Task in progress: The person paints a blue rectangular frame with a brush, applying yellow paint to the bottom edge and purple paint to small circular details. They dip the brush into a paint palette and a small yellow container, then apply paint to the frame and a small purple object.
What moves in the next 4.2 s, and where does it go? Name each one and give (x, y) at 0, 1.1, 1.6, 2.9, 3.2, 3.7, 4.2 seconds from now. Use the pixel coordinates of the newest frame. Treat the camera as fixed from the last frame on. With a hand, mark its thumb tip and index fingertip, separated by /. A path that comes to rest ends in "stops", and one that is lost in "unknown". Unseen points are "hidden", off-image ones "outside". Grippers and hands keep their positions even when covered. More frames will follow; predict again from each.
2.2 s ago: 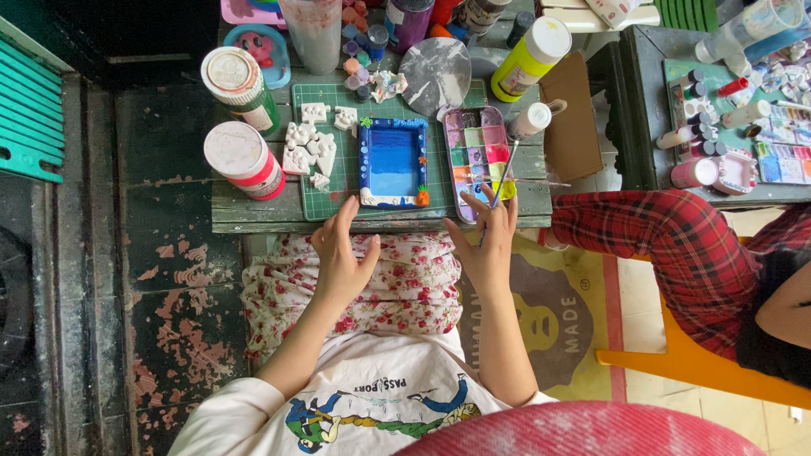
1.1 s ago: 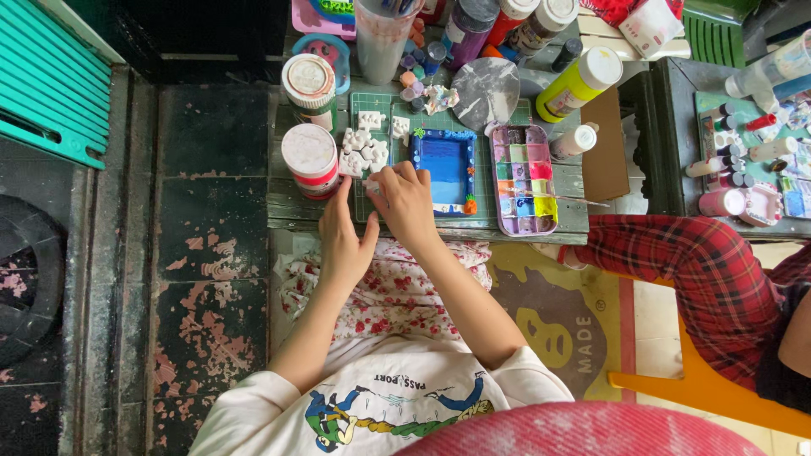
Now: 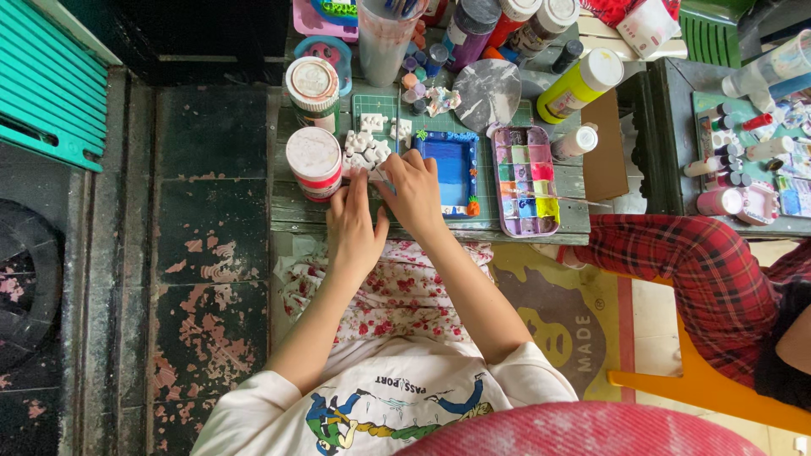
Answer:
thin blue paintbrush: hidden (364, 111) (407, 101) (502, 209) (510, 209) (548, 212) (567, 233)
left hand: (383, 210)/(361, 167) (393, 211)/(372, 169) (395, 212)/(380, 174) (409, 222)/(383, 178) (406, 225)/(383, 184) (386, 192)/(386, 171) (408, 118)/(410, 95)
right hand: (377, 182)/(385, 169) (380, 155)/(363, 136) (405, 160)/(401, 145) (455, 236)/(470, 226) (461, 235)/(478, 242) (555, 251)/(544, 233) (569, 250)/(567, 241)

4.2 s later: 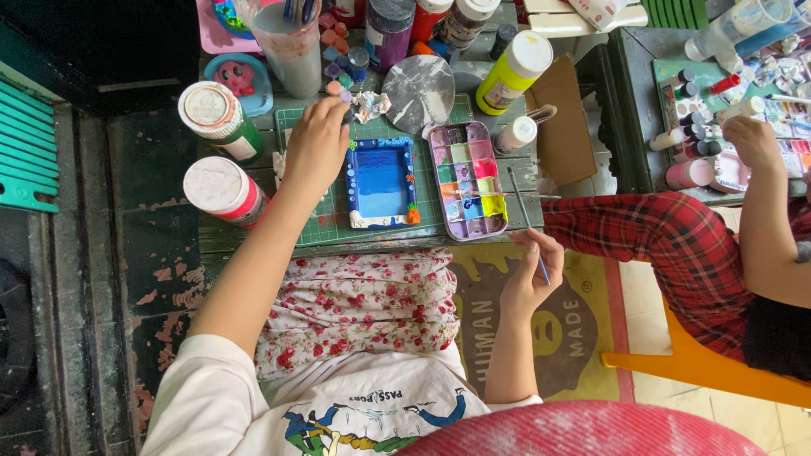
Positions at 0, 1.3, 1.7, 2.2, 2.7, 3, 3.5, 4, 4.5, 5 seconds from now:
thin blue paintbrush: (528, 225) (525, 202) (543, 207) (550, 224) (555, 230) (576, 211) (556, 176) (558, 196) (561, 201) (552, 180)
left hand: (352, 124)/(350, 100) (348, 112)/(335, 107) (348, 125)/(347, 103) (346, 121)/(342, 97) (340, 160)/(333, 135) (332, 191)/(329, 170) (340, 204)/(338, 186) (345, 211)/(344, 194) (341, 214)/(341, 195) (337, 212)/(336, 195)
right hand: (532, 244)/(530, 234) (531, 218)/(527, 210) (553, 222)/(545, 214) (455, 244)/(506, 246) (478, 233)/(511, 247) (535, 214)/(557, 229) (528, 199)/(557, 205) (542, 216)/(570, 226) (543, 218)/(576, 226) (533, 200)/(566, 206)

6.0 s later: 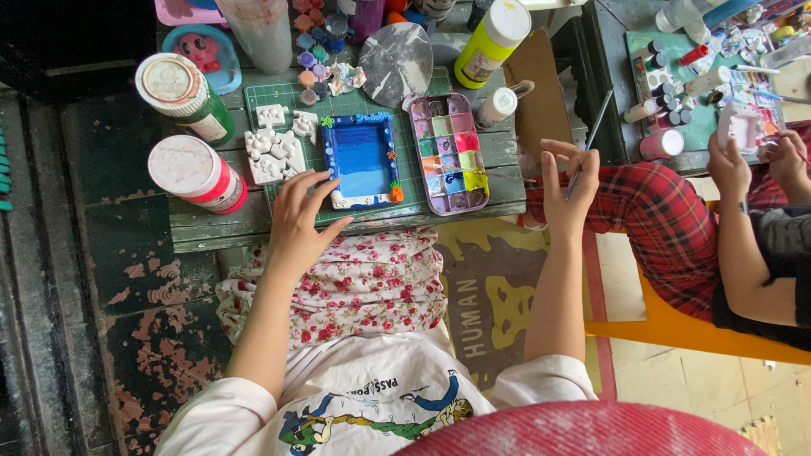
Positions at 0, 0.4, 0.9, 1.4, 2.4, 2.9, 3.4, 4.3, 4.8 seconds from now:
thin blue paintbrush: (589, 142) (565, 88) (438, 42) (418, 21) outside outside (488, 30) (461, 121) (445, 176)
small yellow paint pot: hidden hidden hidden hidden hidden (388, 54) (388, 54) (450, 78) (389, 163)
black paint pot cap: hidden hidden hidden hidden hidden hidden (404, 63) (475, 85) (416, 162)
round grey paint-smeared disc: (395, 63) (395, 63) (395, 63) (400, 59) (399, 67) (392, 75) (362, 42) (395, 56) (399, 59)
left hand: (347, 221)/(335, 181) (350, 214)/(336, 174) (360, 214)/(339, 172) (310, 196)/(303, 173) (395, 88)/(383, 7) (376, 81)/(370, 59) (352, 61)/(335, 42) (391, 33)/outside (394, 160)/(389, 168)
right hand: (547, 151)/(569, 168) (501, 107)/(533, 114) (442, 66)/(426, 77) (391, 80)/(404, 65) (427, 45)/(444, 38) (439, 38)/(466, 36) (403, 40)/(423, 46) (459, 99)/(464, 68) (399, 183)/(411, 152)

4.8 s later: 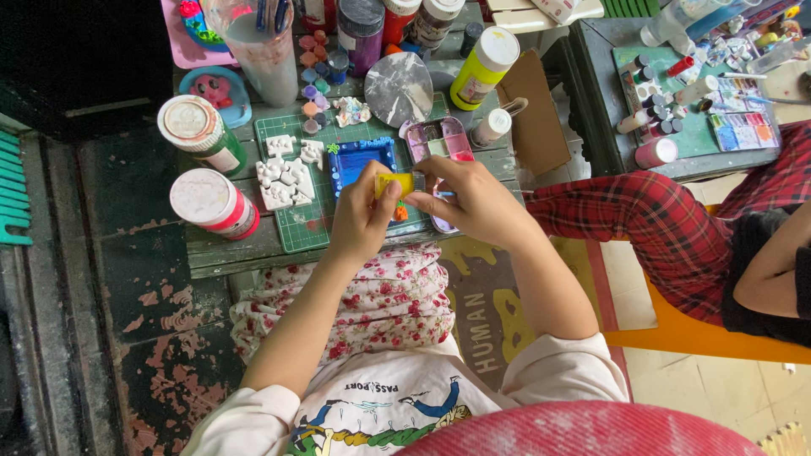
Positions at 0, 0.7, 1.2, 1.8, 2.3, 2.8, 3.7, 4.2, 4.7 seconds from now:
thin blue paintbrush: (446, 195) (450, 246) (496, 258) (509, 266) (487, 264) (532, 145) (611, 224) (573, 256) (539, 270)
small yellow paint pot: (393, 185) (402, 220) (416, 241) (422, 264) (414, 252) (395, 236) (388, 266) (380, 259) (384, 245)
black paint pot cap: (418, 182) (421, 221) (433, 245) (439, 266) (437, 257) (504, 165) (489, 174) stops
left hand: (397, 182)/(393, 189) (392, 194)/(394, 230) (407, 214)/(400, 251) (428, 247)/(406, 269) (413, 226)/(404, 254) (391, 216)/(376, 250) (377, 231)/(394, 263) (363, 232)/(378, 252) (360, 219)/(379, 245)
right hand: (403, 204)/(413, 173) (411, 248)/(415, 206) (443, 262)/(435, 243) (467, 285)/(440, 276) (432, 278)/(431, 245) (499, 171)/(496, 151) (669, 250)/(639, 231) (618, 275)/(598, 264) (592, 281)/(571, 274)

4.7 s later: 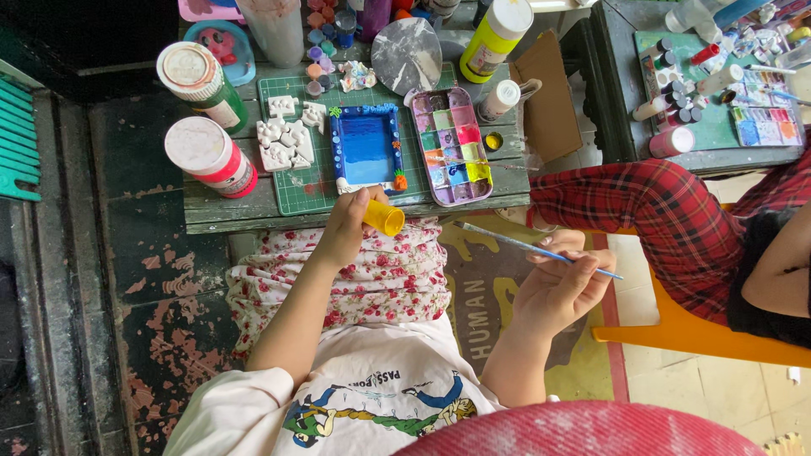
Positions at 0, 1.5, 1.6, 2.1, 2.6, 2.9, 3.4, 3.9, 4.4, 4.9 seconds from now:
thin blue paintbrush: (540, 251) (548, 154) (538, 152) (534, 152) (544, 149) (544, 155) (533, 188) (489, 198) (493, 201) (495, 199)
small yellow paint pot: (384, 218) (356, 188) (351, 187) (343, 186) (339, 185) (337, 184) (330, 184) (327, 186) (309, 182) (308, 183)
left hand: (361, 190)/(379, 220) (335, 191)/(361, 187) (330, 191)/(356, 186) (321, 190)/(347, 186) (318, 188)/(345, 183) (315, 187)/(343, 182) (309, 191)/(335, 182) (306, 192)/(332, 183) (288, 188)/(316, 183) (286, 188)/(313, 183)
right hand: (593, 264)/(573, 257) (576, 136)/(564, 148) (561, 141)/(553, 149) (556, 142)/(549, 149) (565, 134)/(557, 143) (565, 136)/(557, 146) (563, 182)/(552, 188) (501, 198)/(499, 199) (508, 198)/(504, 200) (509, 193)/(506, 196)

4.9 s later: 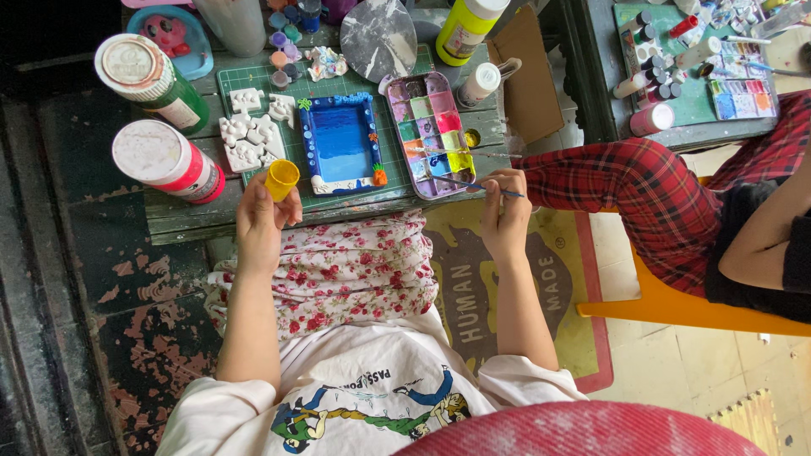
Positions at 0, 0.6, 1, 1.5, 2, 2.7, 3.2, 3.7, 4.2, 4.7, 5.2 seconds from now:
thin blue paintbrush: (478, 186) (490, 183) (476, 202) (468, 203) (477, 196) (477, 188) (464, 196) (469, 199) (479, 200) (485, 192) (471, 205)
left hand: (258, 186)/(287, 178) (256, 184)/(285, 173) (253, 183)/(283, 170) (252, 179)/(282, 169) (256, 182)/(284, 167) (262, 184)/(288, 170) (281, 188)/(279, 166) (289, 184)/(268, 169) (292, 180)/(267, 163) stops
right hand: (491, 180)/(489, 182) (515, 173)/(507, 184) (487, 203)/(484, 203) (484, 202)/(482, 204) (487, 192)/(485, 193) (483, 182)/(486, 188) (476, 191)/(477, 193) (481, 200)/(481, 201) (490, 199)/(492, 201) (501, 186)/(497, 192) (477, 206)/(479, 208)

